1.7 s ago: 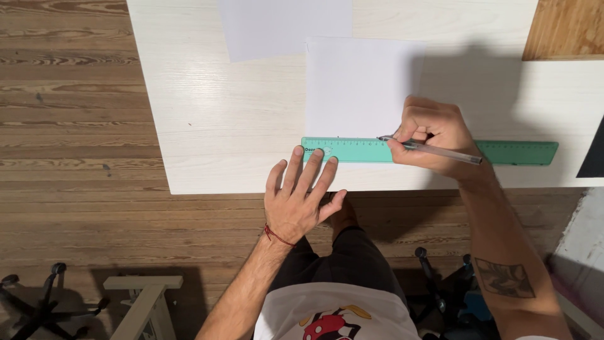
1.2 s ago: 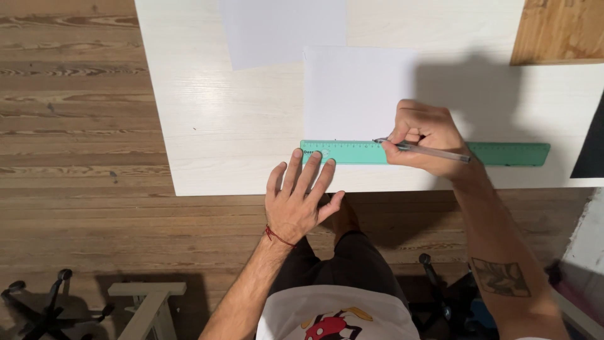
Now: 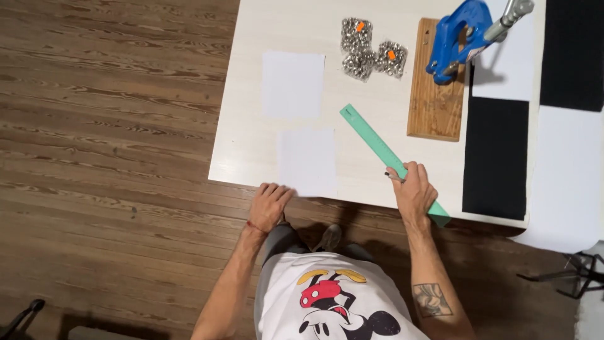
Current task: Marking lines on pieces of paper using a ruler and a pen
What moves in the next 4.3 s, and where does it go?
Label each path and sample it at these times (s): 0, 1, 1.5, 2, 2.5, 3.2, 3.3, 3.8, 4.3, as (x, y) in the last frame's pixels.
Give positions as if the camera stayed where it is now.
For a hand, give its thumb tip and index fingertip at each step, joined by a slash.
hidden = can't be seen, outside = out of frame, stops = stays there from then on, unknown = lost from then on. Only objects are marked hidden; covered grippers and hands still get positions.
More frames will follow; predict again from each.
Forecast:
green plastic ruler: (394, 164) (393, 161) (393, 161) (395, 153) (397, 164) (338, 170) (331, 167) (330, 171) (330, 172)
clear ballpoint pen: (398, 178) (381, 76) (355, 98) (411, 159) (411, 157) (347, 173) (344, 172) (349, 181) (354, 191)
white paper sheet: (308, 162) (341, 85) (282, 16) hidden hidden hidden hidden hidden hidden
white paper sheet: (293, 85) (289, 94) (281, 126) (284, 148) (293, 149) (283, 135) stops
left hand: (292, 196)/(295, 191) (279, 79)/(278, 67) (262, 135)/(259, 130) (277, 170)/(259, 156) (277, 152)/(280, 133) (313, 199)/(308, 178) (307, 200)/(302, 179) (305, 205)/(302, 187) (303, 205)/(301, 189)
right hand: (388, 171)/(404, 166) (355, 62)/(357, 80) (338, 105)/(350, 94) (395, 166)/(409, 147) (397, 173)/(408, 154) (341, 176)/(339, 168) (338, 177)/(337, 168) (342, 190)/(333, 170) (343, 188)/(342, 175)

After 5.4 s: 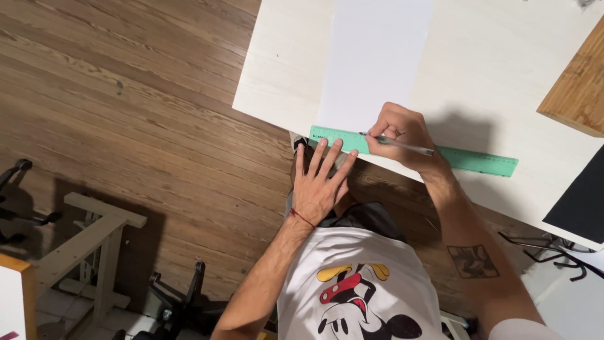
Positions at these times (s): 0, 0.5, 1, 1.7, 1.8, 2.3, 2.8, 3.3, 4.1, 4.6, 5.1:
green plastic ruler: (413, 151) (413, 151) (413, 151) (370, 215) (358, 193) (335, 171) (327, 175) (326, 181) (325, 188) (323, 182) (319, 183)
clear ballpoint pen: (397, 143) (394, 144) (402, 139) (396, 226) (385, 212) (348, 213) (333, 214) (332, 215) (396, 134) (388, 123) (376, 133)
left hand: (344, 172)/(357, 152) (343, 172)/(357, 152) (345, 172)/(358, 152) (342, 173)/(345, 168) (342, 148)/(343, 142) (347, 156)/(352, 114) (341, 159)/(349, 115) (336, 165)/(350, 111) (335, 164)/(346, 117) stops
right hand: (366, 137)/(374, 134) (365, 138)/(372, 136) (371, 133)/(378, 129) (364, 235)/(366, 219) (350, 213)/(354, 202) (323, 199)/(326, 195) (306, 201)/(312, 198) (307, 204)/(316, 206) (363, 122)/(371, 117) (363, 109)/(371, 111) (358, 111)/(367, 117)

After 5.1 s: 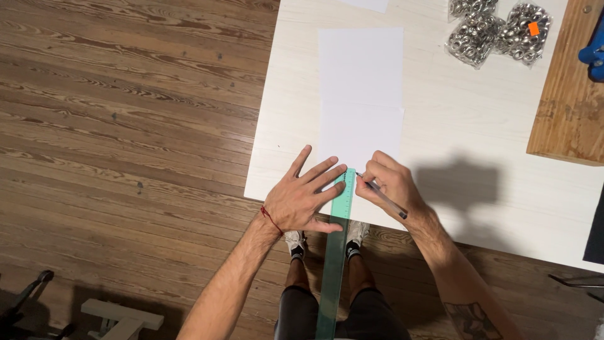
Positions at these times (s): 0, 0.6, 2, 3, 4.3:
green plastic ruler: (335, 257) (363, 245) (415, 191) stops
clear ballpoint pen: (381, 195) (384, 298) (453, 214) (424, 178) (410, 181)
left hand: (347, 230)/(345, 186) (356, 223)/(326, 185) (334, 201)/(325, 187) (332, 198)/(328, 184) (330, 197)/(328, 183)
right hand: (359, 178)/(369, 182) (383, 277)/(380, 257) (444, 202)/(450, 191) (388, 178)/(394, 171) (381, 176)/(389, 175)

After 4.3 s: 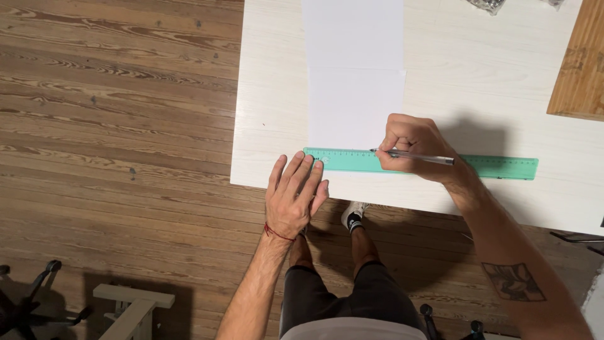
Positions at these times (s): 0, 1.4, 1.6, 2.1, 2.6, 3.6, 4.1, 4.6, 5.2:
green plastic ruler: (421, 163) (418, 166) (417, 166) (411, 166) (408, 166) (428, 175) (486, 164) (536, 173) (540, 160)
clear ballpoint pen: (413, 156) (405, 144) (387, 141) (375, 147) (374, 147) (444, 190) (487, 215) (513, 214) (386, 173)
white paper sheet: (355, 120) (355, 120) (355, 120) (355, 120) (355, 120) (355, 120) (355, 120) (342, 119) outside
left hand: (325, 179)/(322, 164) (325, 180)/(323, 164) (325, 180)/(321, 164) (325, 180)/(321, 164) (324, 180)/(321, 164) (325, 182)/(323, 165) (328, 177)/(317, 157) (329, 95)/(326, 66) outside
right hand: (381, 152)/(389, 150) (368, 148)/(375, 142) (351, 145)/(358, 141) (348, 149)/(354, 146) (346, 149)/(352, 148) (439, 157)/(425, 146) (487, 196)/(490, 173) (507, 201)/(529, 180) (395, 153)/(383, 128)

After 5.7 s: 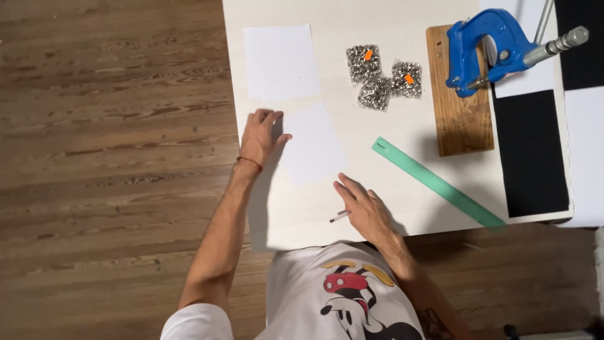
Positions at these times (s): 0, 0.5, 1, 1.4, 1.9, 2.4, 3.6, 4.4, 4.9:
green plastic ruler: (437, 184) (438, 187) (429, 192) (383, 221) (376, 214) (377, 220) (375, 218) stops
clear ballpoint pen: (343, 215) (451, 199) (447, 184) (392, 205) (402, 214) (404, 224) (402, 225) (398, 214) (359, 215)
white paper sheet: (312, 144) (329, 186) (324, 184) stops
left hand: (289, 137)/(281, 114) (295, 166)/(294, 156) (328, 226)/(325, 214) (354, 241)/(343, 223) (343, 239)/(341, 225) (343, 244)/(343, 232) stops
right hand: (347, 203)/(334, 184) (437, 195)/(448, 174) (443, 196)/(437, 180) (392, 216)/(382, 204) (391, 211)/(394, 200) (389, 221)/(392, 207) (392, 217)/(389, 206) (403, 216)/(388, 214) (339, 218)/(343, 215)

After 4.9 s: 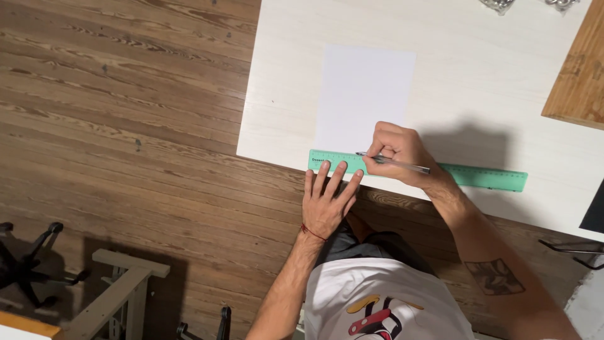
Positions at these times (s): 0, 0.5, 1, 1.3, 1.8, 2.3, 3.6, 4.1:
green plastic ruler: (417, 171) (417, 170) (417, 171) (418, 172) (411, 193) (363, 223) (335, 212) (335, 213)
clear ballpoint pen: (394, 161) (392, 164) (398, 159) (408, 154) (429, 206) (405, 232) (358, 233) (356, 233)
left hand: (359, 193)/(364, 174) (357, 191)/(364, 174) (357, 191)/(364, 174) (359, 193)/(365, 174) (346, 195)/(352, 185) (345, 180)/(344, 178) (345, 173)/(353, 130) (346, 174)/(352, 132)
right hand: (365, 158)/(372, 156) (364, 157)/(373, 157) (367, 157)/(374, 155) (375, 150)/(382, 148) (421, 187)/(410, 178) (376, 231)/(363, 216) (328, 227)/(332, 223) (329, 229)/(330, 221)

